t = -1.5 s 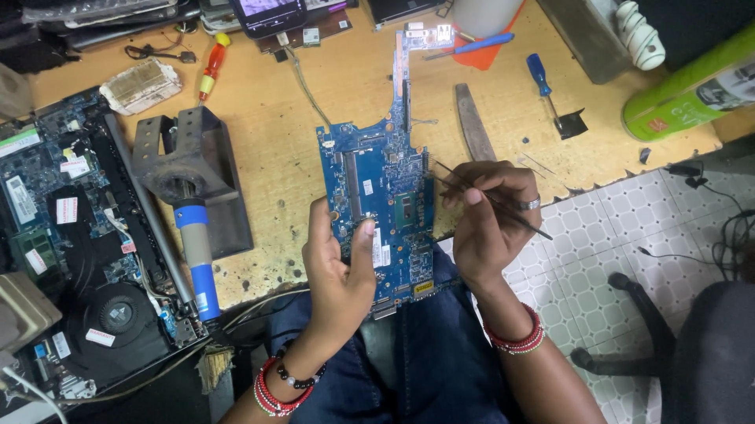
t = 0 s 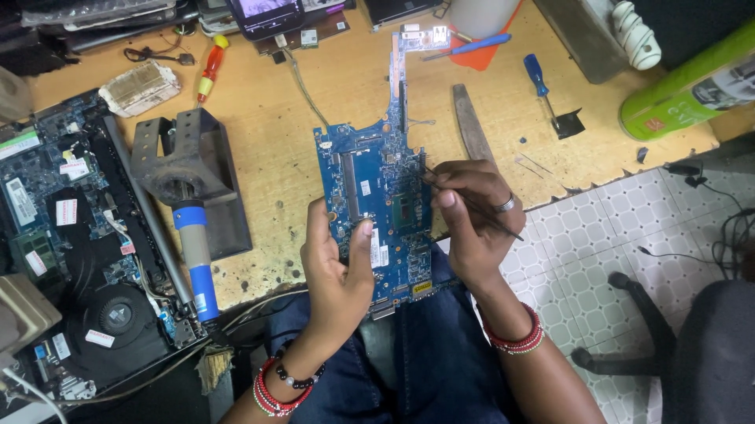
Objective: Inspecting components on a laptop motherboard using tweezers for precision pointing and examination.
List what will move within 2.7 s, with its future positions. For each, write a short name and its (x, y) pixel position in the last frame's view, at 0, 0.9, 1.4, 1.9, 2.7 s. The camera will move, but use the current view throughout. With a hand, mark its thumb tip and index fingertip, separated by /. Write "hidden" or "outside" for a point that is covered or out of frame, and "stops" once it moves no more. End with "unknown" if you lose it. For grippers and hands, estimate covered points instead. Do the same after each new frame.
blue laptop motherboard: (380, 206) (380, 204) (366, 197) (354, 196) (350, 193)
black tweezers: (474, 207) (497, 194) (501, 181) (483, 200) (478, 196)
left hand: (360, 229)/(350, 197) (357, 226)/(351, 198) (346, 224)/(332, 190) (345, 225)/(330, 192) (344, 226)/(327, 194)
right hand: (445, 192)/(441, 183) (488, 179)/(481, 167) (489, 170)/(485, 155) (458, 189)/(461, 186) (448, 188)/(449, 184)

